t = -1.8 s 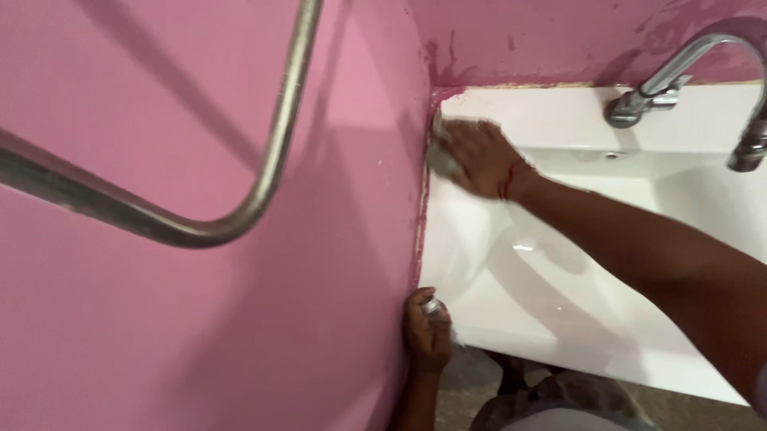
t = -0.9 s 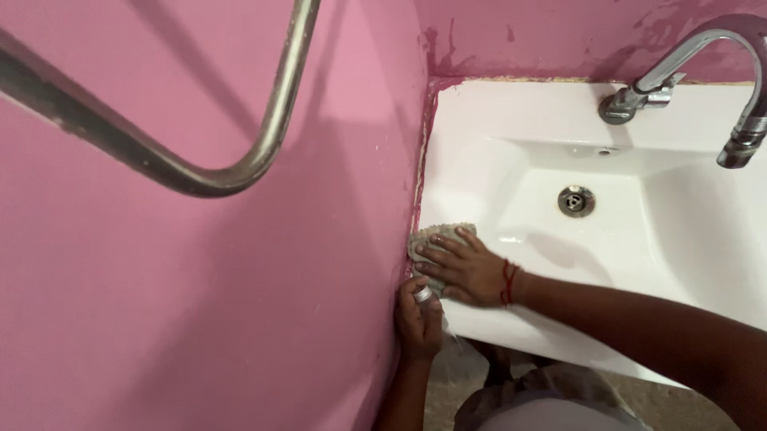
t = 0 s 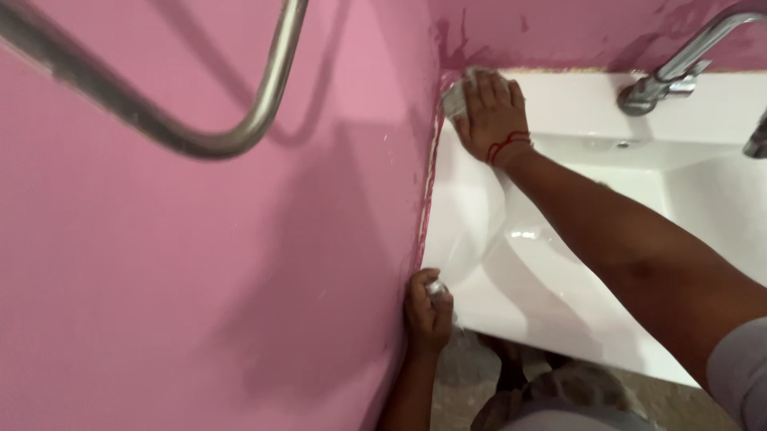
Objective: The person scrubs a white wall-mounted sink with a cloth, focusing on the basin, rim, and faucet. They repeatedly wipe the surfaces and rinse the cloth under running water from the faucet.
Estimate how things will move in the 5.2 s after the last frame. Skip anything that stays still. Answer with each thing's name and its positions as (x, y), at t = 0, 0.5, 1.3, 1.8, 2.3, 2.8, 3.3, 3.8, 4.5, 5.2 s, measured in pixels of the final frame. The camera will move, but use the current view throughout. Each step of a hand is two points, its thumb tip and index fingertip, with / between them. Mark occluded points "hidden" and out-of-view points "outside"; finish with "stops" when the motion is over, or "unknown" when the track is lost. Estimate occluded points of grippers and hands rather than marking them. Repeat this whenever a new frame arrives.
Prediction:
grey-green cleaning cloth: (465, 96) (454, 120) (572, 331) (458, 295) (543, 297) (655, 314) (673, 318) (663, 314) (658, 317) (669, 325)
clear tube with silver cap: (446, 304) (444, 320) (420, 342) (426, 325) (444, 309) (442, 297) (497, 122) (497, 69) (499, 92) (499, 92)
left hand: (447, 292)/(437, 273) (446, 306)/(436, 288) (423, 324)/(416, 300) (416, 292)/(403, 265) (428, 280)/(425, 250) (422, 262)/(419, 241) (466, 101)/(439, 98) (472, 67)/(444, 54) (475, 114)/(450, 88) (456, 289)/(448, 246)
right hand: (453, 126)/(462, 85) (455, 152)/(453, 110) (574, 370)/(549, 310) (466, 334)/(471, 285) (537, 335)/(536, 289) (633, 358)/(625, 307) (658, 350)/(673, 310) (648, 345)/(654, 302) (650, 359)/(659, 307) (644, 369)/(633, 309)

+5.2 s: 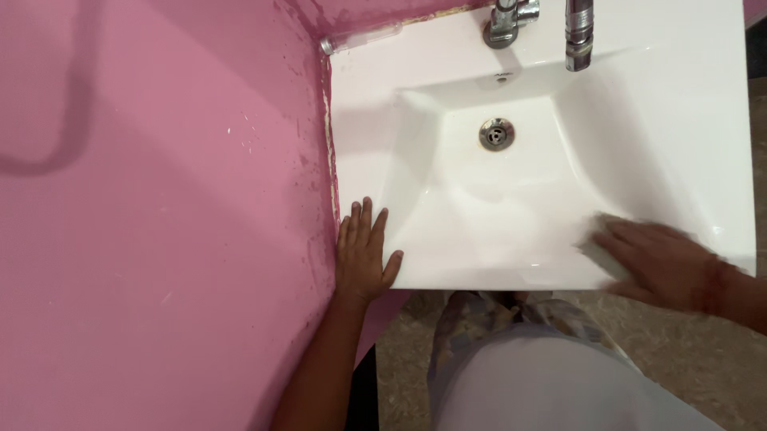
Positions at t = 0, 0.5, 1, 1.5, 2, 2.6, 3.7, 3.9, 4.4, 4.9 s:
grey-green cleaning cloth: (604, 242) (416, 254) (580, 264) (479, 264) (543, 251) (700, 249) (695, 86) outside (637, 106) (591, 188)
right hand: (586, 289)/(571, 233) (410, 295)/(396, 260) (574, 306)/(554, 261) (492, 290)/(464, 269) (521, 289)/(515, 257) (680, 314)/(658, 253) (661, 137)/(671, 75) (636, 31)/outside (637, 147)/(619, 107) (587, 207)/(582, 182)

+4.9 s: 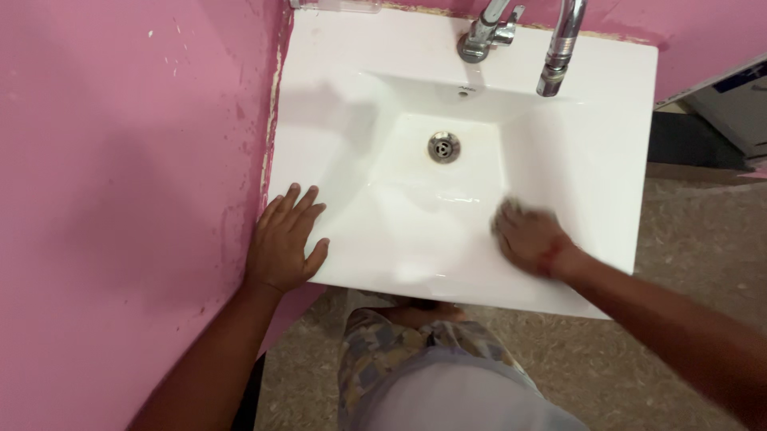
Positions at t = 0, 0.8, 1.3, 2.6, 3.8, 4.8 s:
grey-green cleaning cloth: (511, 220) (358, 252) (511, 278) (472, 272) (480, 281) (482, 280)
right hand: (504, 236)/(504, 214) (347, 292)/(342, 254) (495, 311)/(491, 265) (440, 311)/(440, 255) (460, 314)/(459, 264) (462, 311)/(461, 264)

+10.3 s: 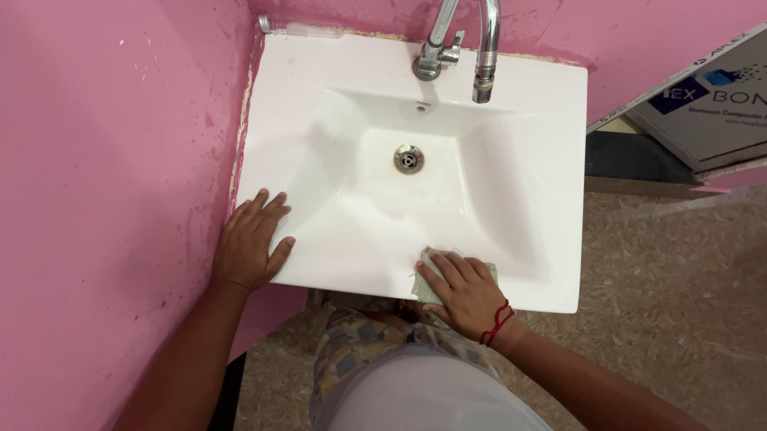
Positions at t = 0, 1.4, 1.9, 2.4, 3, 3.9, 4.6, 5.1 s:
grey-green cleaning cloth: (440, 275) (494, 279) (338, 255) (485, 270) (310, 228) (296, 69) (302, 75) (291, 78)
right hand: (425, 305)/(421, 262) (482, 314)/(467, 273) (334, 297)/(313, 257) (465, 300)/(451, 260) (302, 280)/(274, 259) (275, 84)/(280, 40) (287, 94)/(284, 54) (280, 82)/(264, 66)

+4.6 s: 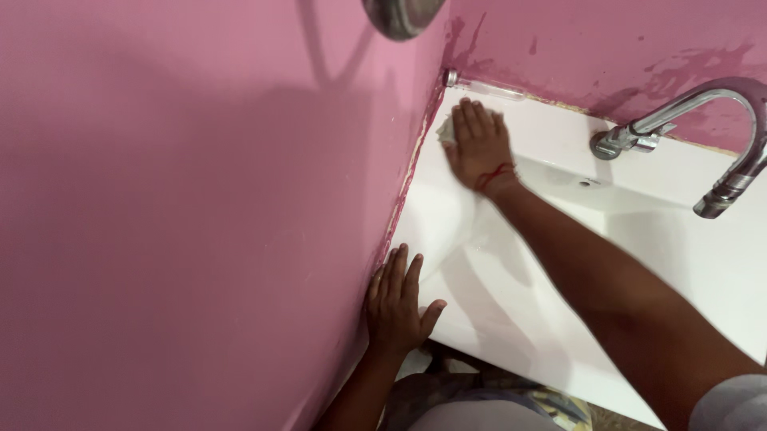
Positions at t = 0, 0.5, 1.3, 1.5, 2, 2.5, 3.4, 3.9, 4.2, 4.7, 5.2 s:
grey-green cleaning cloth: (453, 129) (447, 132) (449, 155) (449, 155) (449, 155) (451, 143) (559, 137) (559, 196) (670, 259) (694, 103) (697, 102)
clear tube with silver cap: (484, 87) (484, 87) (469, 76) (462, 70) (442, 52) (445, 55) (453, 62) stops
left hand: (444, 300)/(416, 254) (444, 298)/(416, 253) (443, 295)/(415, 254) (443, 296)/(416, 255) (442, 296)/(415, 254) (440, 299)/(415, 255) (438, 299)/(414, 256) (435, 300)/(415, 258) (432, 298)/(413, 258) (427, 339)/(431, 284) (419, 347)/(425, 291)
right hand: (443, 149)/(452, 111) (445, 139)/(436, 122) (468, 85)/(475, 75) (459, 67)/(465, 62) (446, 71)/(459, 73) (422, 174)/(418, 143) (510, 163)/(550, 128) (565, 204)/(558, 187) (732, 249)/(696, 225) (699, 126)/(721, 87) (697, 133)/(733, 102)

